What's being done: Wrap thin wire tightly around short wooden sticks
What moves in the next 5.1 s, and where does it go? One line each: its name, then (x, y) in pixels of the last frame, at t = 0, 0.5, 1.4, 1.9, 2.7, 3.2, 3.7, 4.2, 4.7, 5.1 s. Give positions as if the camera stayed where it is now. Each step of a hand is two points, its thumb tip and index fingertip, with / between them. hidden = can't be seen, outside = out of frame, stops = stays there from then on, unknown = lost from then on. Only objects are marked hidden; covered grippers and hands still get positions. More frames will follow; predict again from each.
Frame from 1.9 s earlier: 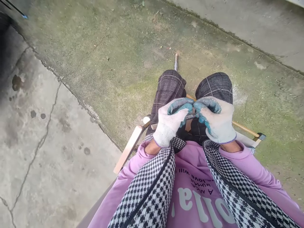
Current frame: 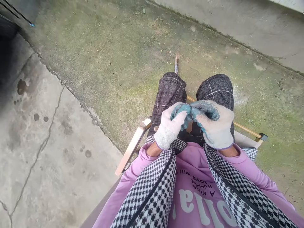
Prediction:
left hand: (191, 107)/(190, 112) (192, 107)/(188, 105) (192, 111)/(184, 119) (194, 109)/(190, 116) (189, 110)/(186, 109) (190, 113)/(189, 113) (189, 112)/(188, 112) (190, 112)/(189, 111) stops
right hand: (191, 111)/(191, 108) (195, 108)/(195, 106) (189, 113)/(187, 108) (190, 110)/(188, 109) (193, 110)/(190, 111) (193, 114)/(188, 114) (194, 112)/(191, 111) (192, 111)/(189, 108) (192, 112)/(188, 111) (191, 112)/(187, 111)

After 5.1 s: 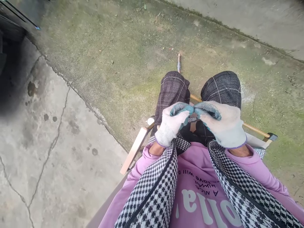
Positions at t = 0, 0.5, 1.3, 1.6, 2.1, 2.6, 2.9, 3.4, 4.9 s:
left hand: (193, 110)/(190, 111) (193, 111)/(193, 114) (191, 108)/(191, 115) (190, 107)/(190, 119) (197, 109)/(189, 127) (194, 113)/(192, 120) (193, 114)/(191, 122) (194, 114)/(193, 119) (200, 112)/(185, 124)
right hand: (195, 112)/(191, 111) (195, 114)/(190, 113) (193, 113)/(191, 109) (195, 115)/(191, 113) (202, 120)/(191, 118) (196, 119)/(191, 116) (193, 120)/(192, 117) (193, 115)/(192, 113) (199, 126)/(192, 122)

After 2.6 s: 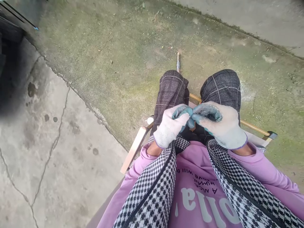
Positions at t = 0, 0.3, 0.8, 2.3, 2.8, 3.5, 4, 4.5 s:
left hand: (192, 111)/(191, 119) (192, 113)/(190, 120) (193, 113)/(191, 118) (199, 111)/(183, 123) (195, 111)/(182, 120) (198, 120)/(190, 119) (200, 128)/(192, 124) (194, 131)/(189, 126)
right hand: (195, 118)/(190, 115) (192, 119)/(191, 116) (192, 114)/(191, 112) (198, 125)/(191, 120) (200, 121)/(193, 119) (195, 120)/(187, 118) (195, 127)/(183, 116) (194, 125)/(194, 123)

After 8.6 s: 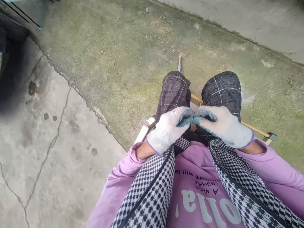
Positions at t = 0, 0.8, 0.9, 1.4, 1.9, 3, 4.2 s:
left hand: (188, 121)/(193, 113) (185, 122)/(191, 119) (184, 123)/(191, 121) (191, 124)/(191, 124) unknown
right hand: (196, 120)/(195, 122) (193, 124)/(200, 127) (194, 125)/(200, 128) (194, 124)/(193, 124) (194, 124)/(191, 124) (194, 121)/(188, 121) (189, 110)/(194, 115)

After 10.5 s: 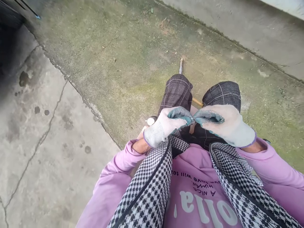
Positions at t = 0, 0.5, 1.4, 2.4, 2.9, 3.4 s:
left hand: (192, 122)/(191, 122) (188, 122)/(188, 121) (186, 119)/(188, 120) (187, 121)/(189, 119) (185, 110)/(188, 110) (193, 125)/(192, 124)

